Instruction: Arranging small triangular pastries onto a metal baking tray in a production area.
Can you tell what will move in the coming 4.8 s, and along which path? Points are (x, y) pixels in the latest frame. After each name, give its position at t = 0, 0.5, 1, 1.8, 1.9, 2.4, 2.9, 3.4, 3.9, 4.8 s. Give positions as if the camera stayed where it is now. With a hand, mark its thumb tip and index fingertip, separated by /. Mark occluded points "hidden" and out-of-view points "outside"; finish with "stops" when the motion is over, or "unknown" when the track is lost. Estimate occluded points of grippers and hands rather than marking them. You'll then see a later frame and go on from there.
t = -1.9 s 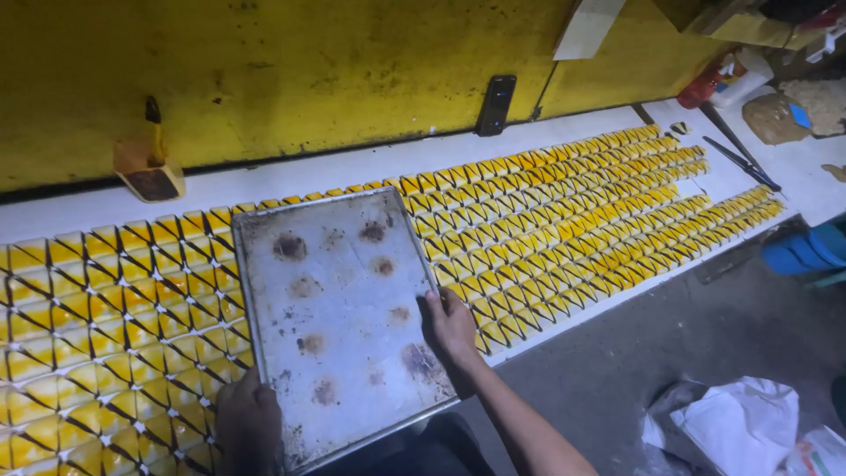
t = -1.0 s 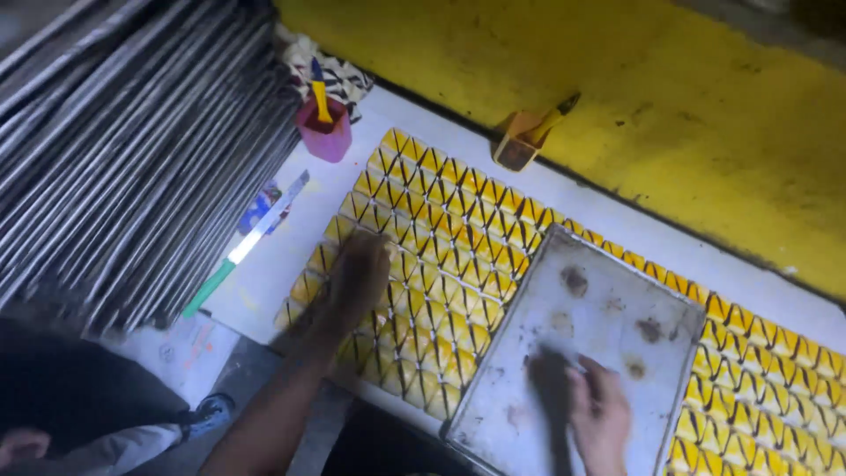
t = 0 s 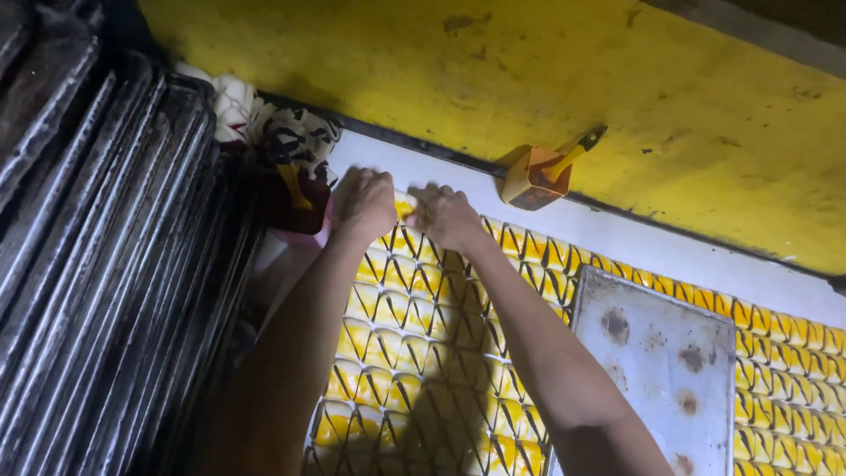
bunch of yellow triangular pastries: (404, 208) (463, 233) (602, 286) (640, 294) (643, 298) (659, 304) (664, 304) (653, 305) stops
bunch of yellow triangular pastries: (400, 241) (400, 241) (400, 241) (400, 241) (400, 241) (400, 241) (400, 241) (400, 241) (426, 245) (544, 365)
left hand: (389, 205)/(385, 194) (449, 228)/(453, 201) (611, 292)/(606, 274) (662, 311)/(662, 294) (659, 309)/(658, 293) (691, 320)/(687, 308) (706, 323)/(697, 306) (463, 250)/(463, 232) (424, 254)/(437, 232) (544, 377)/(544, 344)
right hand: (408, 224)/(410, 196) (466, 259)/(476, 216) (629, 306)/(630, 288) (651, 313)/(649, 287) (656, 313)/(658, 297) (693, 322)/(696, 310) (727, 334)/(729, 321) (687, 341)/(688, 332) (446, 252)/(446, 245) (545, 381)/(547, 360)

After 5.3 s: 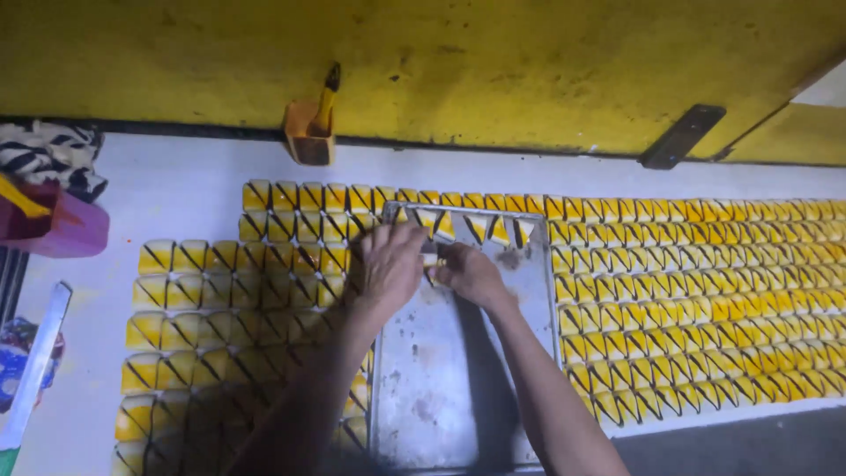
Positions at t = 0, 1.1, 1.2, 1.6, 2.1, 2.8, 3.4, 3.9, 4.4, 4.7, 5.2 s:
bunch of yellow triangular pastries: (430, 262) (461, 262) (465, 265) (466, 269) (459, 265) (467, 266) stops
bunch of yellow triangular pastries: (189, 257) (189, 257) (189, 257) (189, 257) (189, 257) (184, 257) (237, 279) (428, 311) (461, 300) (476, 306) (475, 305)
left hand: (419, 262)/(427, 235) (508, 272)/(508, 260) (509, 271)/(508, 260) (430, 225)/(430, 213) (318, 251)/(316, 227) (176, 268)/(179, 238) (201, 293)/(193, 248) (417, 305)/(411, 290) (459, 314)/(460, 293) (465, 310)/(469, 297) (517, 306)/(518, 295)
right hand: (432, 271)/(437, 252) (518, 273)/(520, 244) (525, 277)/(531, 250) (490, 264)/(485, 249) (445, 242)/(448, 228) (186, 267)/(189, 235) (216, 297)/(226, 271) (439, 313)/(444, 303) (463, 311)/(466, 286) (481, 321)/(481, 295) (525, 317)/(533, 273)

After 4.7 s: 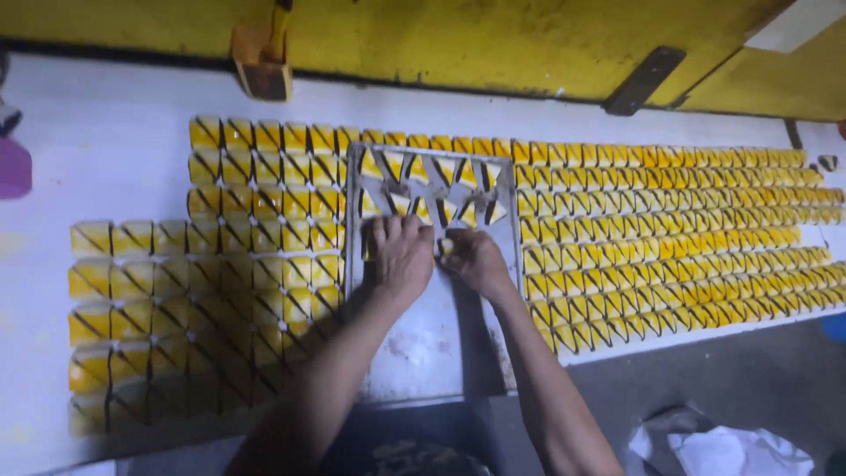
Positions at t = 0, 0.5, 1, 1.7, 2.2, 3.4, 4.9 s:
bunch of yellow triangular pastries: (130, 238) (130, 238) (130, 238) (119, 239) (96, 244) (422, 286) (433, 290)
left hand: (426, 248)/(430, 236) (477, 242)/(478, 232) (479, 248)/(486, 225) (146, 254)/(146, 227) (25, 252)/(39, 223) (416, 296)/(419, 277) (473, 298)/(483, 272)
right hand: (442, 257)/(442, 233) (484, 252)/(492, 210) (501, 241)/(498, 235) (163, 262)/(163, 247) (100, 261)/(100, 232) (426, 301)/(427, 279) (500, 288)/(496, 281)

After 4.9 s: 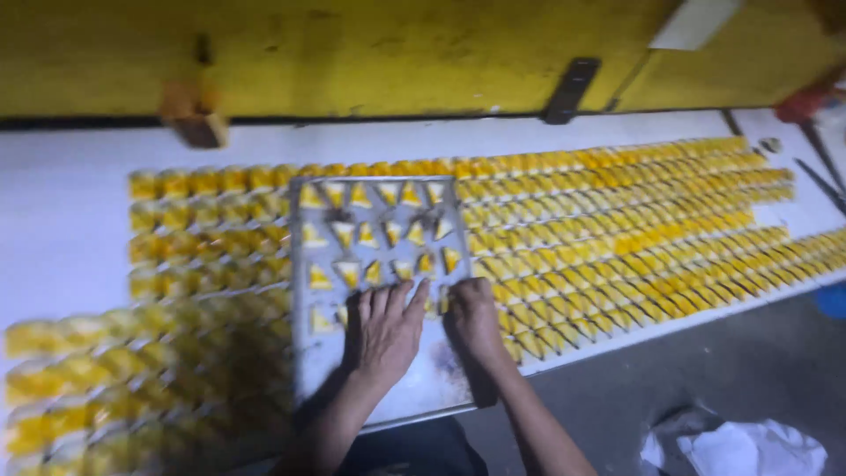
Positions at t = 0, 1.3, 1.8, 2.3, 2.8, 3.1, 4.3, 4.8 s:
bunch of yellow triangular pastries: (69, 331) (25, 342) (194, 364) (467, 330) (338, 364) (381, 355) (405, 346) (395, 352)
left hand: (420, 313)/(426, 286) (11, 356)/(10, 334) (183, 378)/(192, 347) (340, 418)/(328, 396) (321, 369)/(312, 349) (357, 357)/(360, 343) (438, 346)/(437, 335) (460, 353)/(460, 327)
right hand: (456, 302)/(451, 295) (46, 351)/(39, 322) (164, 389)/(174, 359) (470, 333)/(471, 334) (345, 371)/(350, 354) (372, 369)/(378, 346) (447, 351)/(443, 323) (553, 204)/(587, 169)

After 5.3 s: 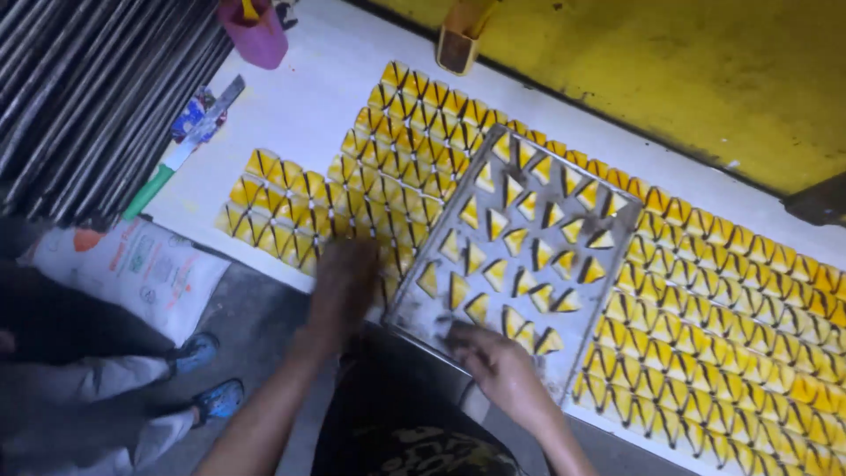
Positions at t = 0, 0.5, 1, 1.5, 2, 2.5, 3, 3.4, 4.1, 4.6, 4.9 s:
bunch of yellow triangular pastries: (287, 176) (294, 180) (282, 177) (297, 182) (424, 326) (461, 341) (471, 342) (506, 365) (488, 355) (480, 354) (480, 354)
left hand: (373, 270)/(375, 254) (300, 180)/(303, 174) (244, 153)/(250, 147) (263, 170)/(276, 134) (410, 319)/(416, 302) (450, 333)/(458, 326) (495, 359)/(509, 350) (519, 375)/(530, 363) (544, 346)/(550, 335) (557, 300)/(564, 291) (563, 300)/(569, 287)
right hand: (454, 350)/(443, 329) (291, 196)/(297, 179) (261, 169)/(276, 146) (257, 162)/(275, 135) (418, 329)/(432, 326) (455, 353)/(474, 332) (495, 363)/(521, 333) (525, 384)/(550, 354) (564, 356)/(568, 336) (573, 306)/(578, 291) (582, 310)/(582, 297)

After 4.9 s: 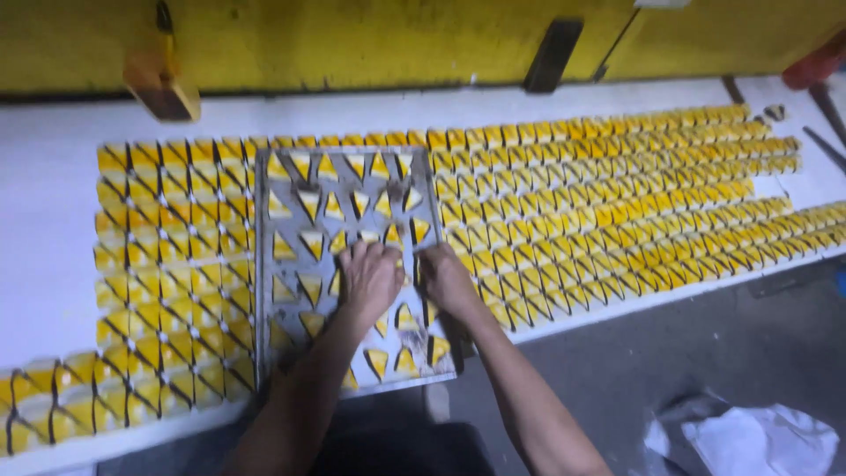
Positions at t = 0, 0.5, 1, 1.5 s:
metal baking tray: (352, 264) (354, 273) (357, 281) (354, 282)
bunch of yellow triangular pastries: (352, 321) (360, 319) (368, 316) (372, 309)
bunch of yellow triangular pastries: (361, 366) (369, 364) (376, 362) (382, 356)
right hand: (422, 272)/(417, 261) (441, 391)/(433, 393) (432, 368)/(415, 386) (460, 357)/(459, 380)

